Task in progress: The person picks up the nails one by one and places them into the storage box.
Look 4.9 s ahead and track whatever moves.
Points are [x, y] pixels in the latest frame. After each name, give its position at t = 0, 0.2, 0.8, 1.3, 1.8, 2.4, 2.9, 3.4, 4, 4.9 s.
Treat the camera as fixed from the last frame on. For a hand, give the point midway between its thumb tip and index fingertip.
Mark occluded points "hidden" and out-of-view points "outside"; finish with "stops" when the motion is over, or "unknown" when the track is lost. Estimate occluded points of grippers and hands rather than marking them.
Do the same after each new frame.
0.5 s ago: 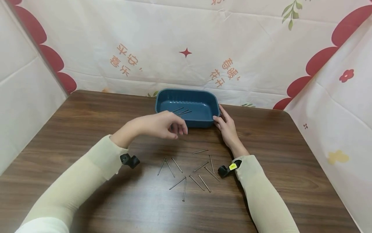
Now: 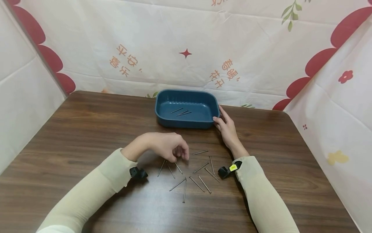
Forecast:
long metal nail: [177, 166] [177, 166] [180, 166] [181, 163] [181, 162] [185, 153] [184, 123] [184, 104] [185, 109] [183, 111]
left hand: [186, 160] [188, 165] [187, 166] [185, 162] [185, 162] [189, 153] [190, 124] [192, 104] [193, 107] [192, 109]

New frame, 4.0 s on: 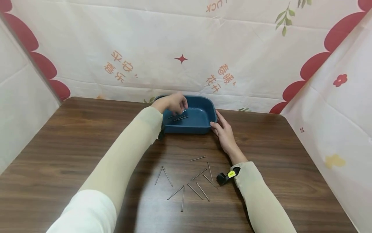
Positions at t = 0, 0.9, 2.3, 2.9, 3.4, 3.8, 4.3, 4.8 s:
left hand: [190, 111] [188, 113] [188, 125] [177, 160] [177, 178] stops

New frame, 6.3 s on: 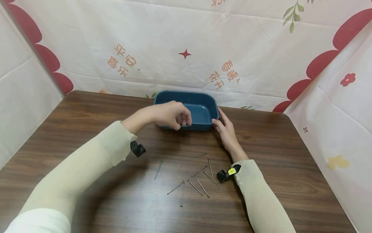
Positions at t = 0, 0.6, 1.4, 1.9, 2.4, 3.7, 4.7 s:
long metal nail: [184, 126] [182, 103] [174, 110] [174, 112] stops
left hand: [190, 127] [189, 104] [184, 105] [184, 108] [183, 103] [173, 131] [163, 164]

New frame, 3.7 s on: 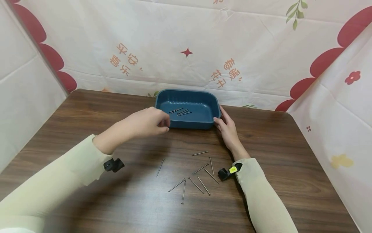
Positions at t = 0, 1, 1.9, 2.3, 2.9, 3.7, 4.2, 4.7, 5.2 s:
long metal nail: [160, 168] [160, 168] [160, 163] [160, 161] [157, 144] [174, 109] [179, 108] [182, 109] [182, 110]
left hand: [174, 130] [164, 162] [162, 161] [163, 161] [170, 145] [187, 108] [190, 104] stops

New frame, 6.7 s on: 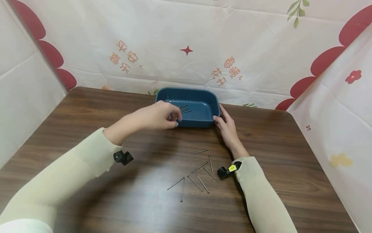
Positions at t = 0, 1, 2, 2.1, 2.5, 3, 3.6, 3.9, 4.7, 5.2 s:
long metal nail: [200, 151] [200, 151] [203, 150] [203, 150] [203, 150] [201, 145] [192, 120] [187, 107] [176, 103] [175, 106]
left hand: [185, 123] [207, 144] [211, 150] [211, 150] [210, 150] [208, 145] [199, 120] [195, 107] [186, 102] [185, 104]

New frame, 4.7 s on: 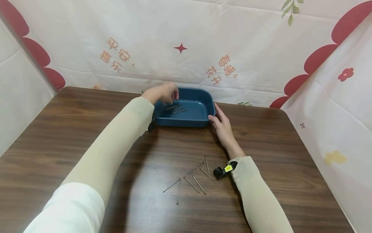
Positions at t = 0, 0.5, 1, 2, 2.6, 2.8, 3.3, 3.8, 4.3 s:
left hand: [180, 101] [180, 104] [179, 103] [182, 109] [176, 148] [178, 162] [179, 176] stops

